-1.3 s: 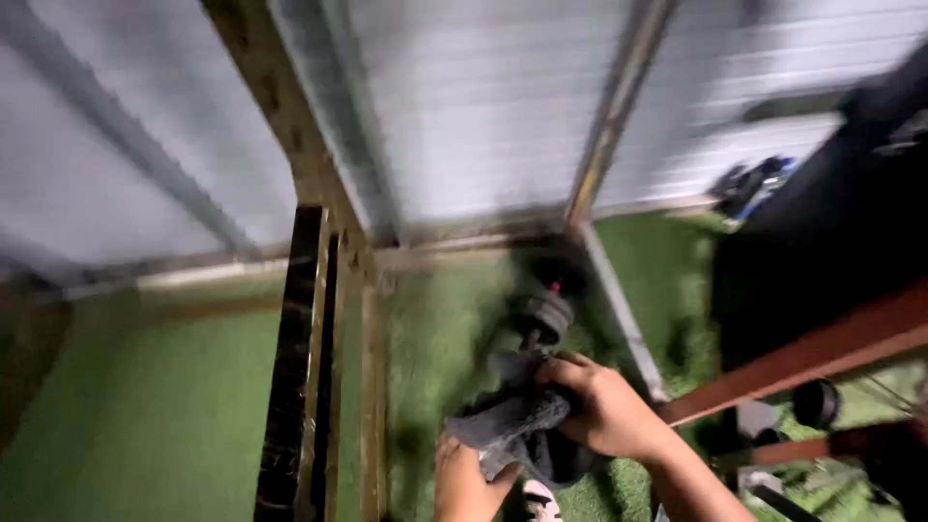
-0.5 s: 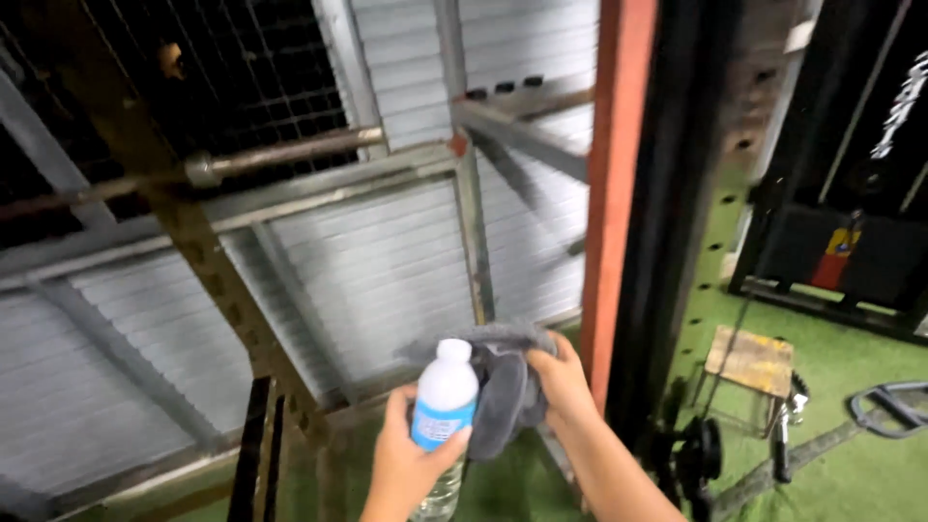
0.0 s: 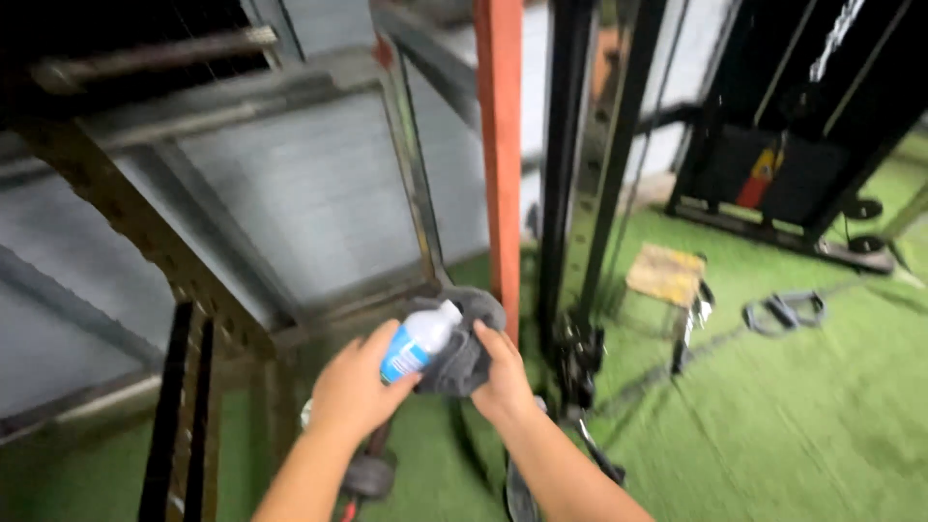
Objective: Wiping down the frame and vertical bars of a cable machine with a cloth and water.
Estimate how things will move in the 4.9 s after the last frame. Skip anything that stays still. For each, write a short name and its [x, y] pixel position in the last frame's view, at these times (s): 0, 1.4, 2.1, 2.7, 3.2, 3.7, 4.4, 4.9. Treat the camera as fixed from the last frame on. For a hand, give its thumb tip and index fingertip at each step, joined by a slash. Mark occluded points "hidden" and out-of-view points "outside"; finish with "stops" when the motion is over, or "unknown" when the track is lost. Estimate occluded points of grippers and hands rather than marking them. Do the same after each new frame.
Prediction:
dark gray cloth: [464, 345] [570, 379] [660, 225] [691, 205] [700, 157] outside outside outside
clear water bottle with blue label: [389, 365] [475, 391] [629, 272] [692, 269] [716, 236] [785, 133] [677, 34] [637, 44]
left hand: [415, 379]/[392, 322] [504, 411]/[516, 345] [660, 264]/[608, 229] [721, 234]/[669, 223] [733, 236]/[716, 136] [836, 49]/[746, 55] [711, 3]/outside outside
right hand: [481, 326]/[467, 316] [594, 351]/[556, 340] [679, 206]/[645, 203] [706, 184]/[661, 188] [726, 122]/[683, 131] outside outside outside

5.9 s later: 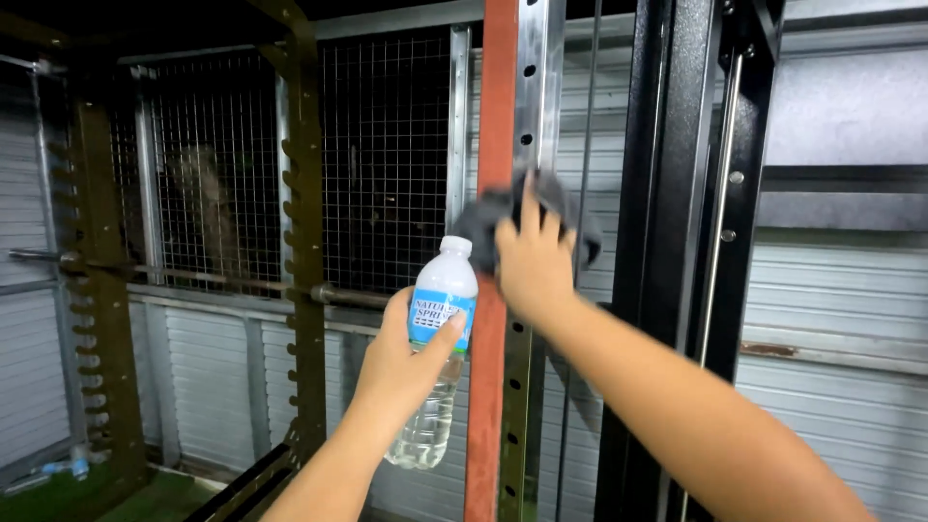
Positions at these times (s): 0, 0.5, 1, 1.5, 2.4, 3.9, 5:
dark gray cloth: [522, 220] [534, 170] [536, 394] [678, 310] outside [579, 94] [574, 142]
clear water bottle with blue label: [435, 352] [422, 356] [460, 366] [558, 377] [547, 292] [511, 286] [525, 331]
left hand: [459, 322]/[425, 294] [427, 324]/[410, 300] [474, 334]/[447, 302] [583, 341]/[545, 304] [581, 228]/[527, 217] [536, 248]/[493, 223] [543, 287]/[502, 259]
right hand: [506, 265]/[509, 226] [505, 180]/[515, 151] [517, 430]/[502, 387] [727, 351]/[736, 297] outside [576, 105]/[553, 105] [563, 147]/[565, 107]

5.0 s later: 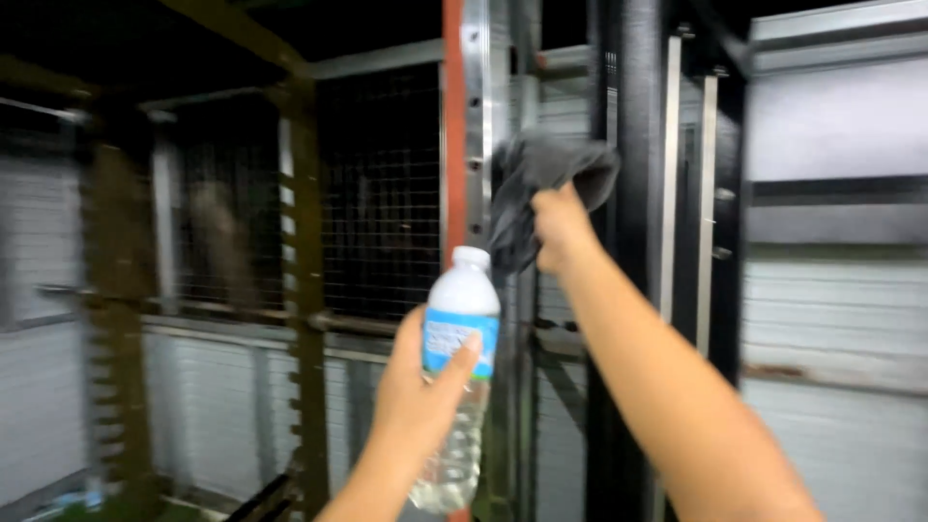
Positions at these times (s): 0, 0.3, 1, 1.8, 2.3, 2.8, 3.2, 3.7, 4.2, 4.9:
dark gray cloth: [539, 188] [555, 121] outside outside [513, 505] outside outside outside outside outside
clear water bottle with blue label: [457, 380] [456, 364] [464, 403] outside outside outside outside outside outside outside
left hand: [472, 339]/[444, 308] [470, 335]/[443, 305] [469, 384]/[439, 361] outside/[346, 518] outside outside outside outside outside outside
right hand: [528, 193]/[531, 155] [538, 133]/[530, 127] [499, 485]/[479, 496] outside [487, 516]/[486, 499] outside outside outside outside outside

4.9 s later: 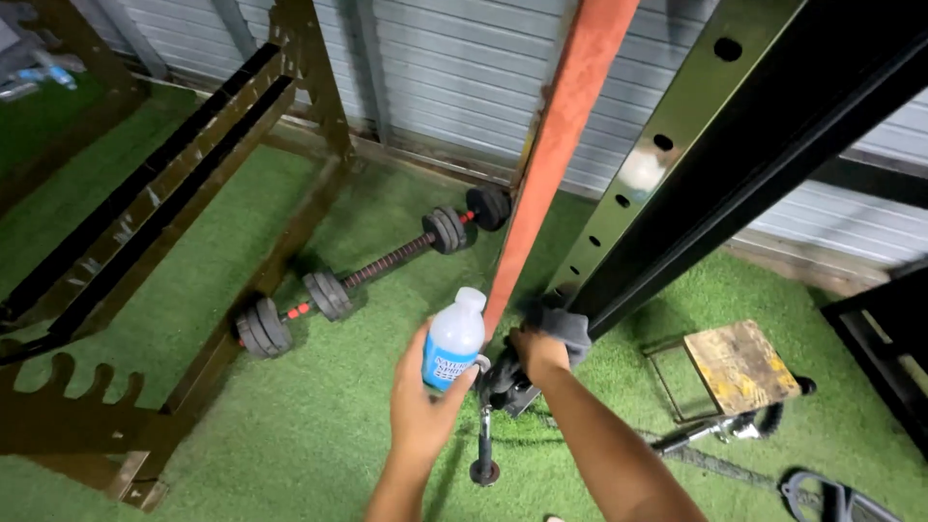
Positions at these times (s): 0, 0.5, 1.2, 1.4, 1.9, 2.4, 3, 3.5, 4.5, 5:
dark gray cloth: [548, 345] [716, 279] [582, 292] [572, 276] [535, 345] [502, 333] [501, 330] [504, 352] [507, 342] [500, 291]
clear water bottle with blue label: [451, 352] [509, 309] [476, 333] [468, 331] [438, 363] [432, 373] [441, 369] [449, 388] [444, 380] [462, 404]
left hand: [470, 368]/[429, 318] [529, 329]/[490, 283] [500, 348]/[453, 307] [493, 347]/[442, 312] [464, 377]/[411, 348] [448, 389]/[407, 351] [456, 394]/[423, 348] [463, 408]/[436, 365] [462, 391]/[429, 363] [478, 419]/[459, 384]
right hand: [519, 343]/[514, 334] [701, 285]/[722, 265] [603, 254]/[594, 262] [584, 217]/[545, 224] [540, 357]/[551, 335] [509, 356]/[505, 332] [490, 345]/[487, 330] [500, 381]/[488, 367] [489, 368]/[499, 357] [515, 328]/[507, 323]

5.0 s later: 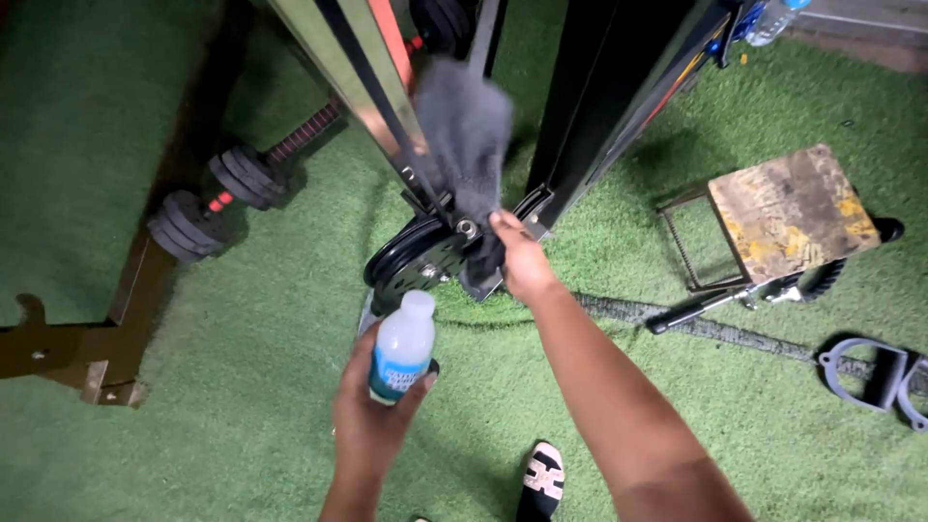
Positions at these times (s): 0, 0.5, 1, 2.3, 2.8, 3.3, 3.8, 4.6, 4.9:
dark gray cloth: [467, 160] [484, 237] [492, 279] [414, 280] [453, 309] [508, 338] [501, 317] [510, 331] [517, 312]
clear water bottle with blue label: [400, 355] [385, 364] [358, 386] [324, 382] [326, 423] [381, 424] [401, 414] [419, 415] [424, 417]
left hand: [431, 376]/[392, 323] [418, 381]/[370, 334] [389, 402]/[341, 357] [351, 405]/[298, 359] [358, 442]/[312, 397] [405, 441]/[366, 401] [426, 430]/[386, 395] [447, 433]/[413, 391] [451, 438]/[417, 392]
right hand: [495, 216]/[483, 209] [488, 253]/[490, 237] [479, 286]/[491, 266] [413, 305]/[406, 302] [448, 348]/[443, 327] [558, 330]/[566, 317] [468, 326]/[490, 292] [472, 347]/[483, 328] [485, 329]/[492, 316]

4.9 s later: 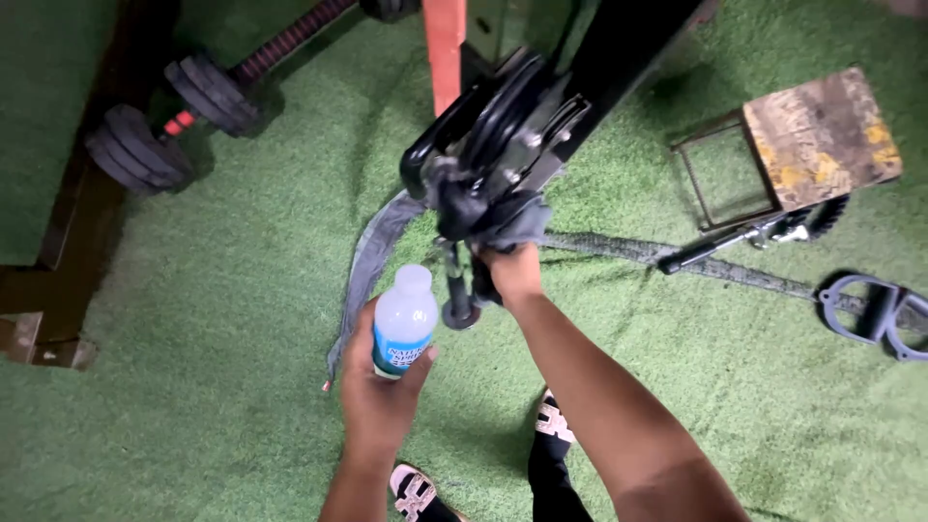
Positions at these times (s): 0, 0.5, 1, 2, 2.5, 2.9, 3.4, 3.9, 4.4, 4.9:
dark gray cloth: [510, 229] [418, 218] [530, 75] hidden hidden hidden hidden hidden hidden hidden
clear water bottle with blue label: [403, 326] [321, 334] [349, 280] hidden hidden hidden hidden hidden hidden hidden
left hand: [436, 350]/[395, 297] [377, 359]/[303, 295] [403, 308]/[315, 234] unknown
right hand: [473, 248]/[482, 233] [480, 195]/[467, 163] [539, 95]/[562, 34] unknown

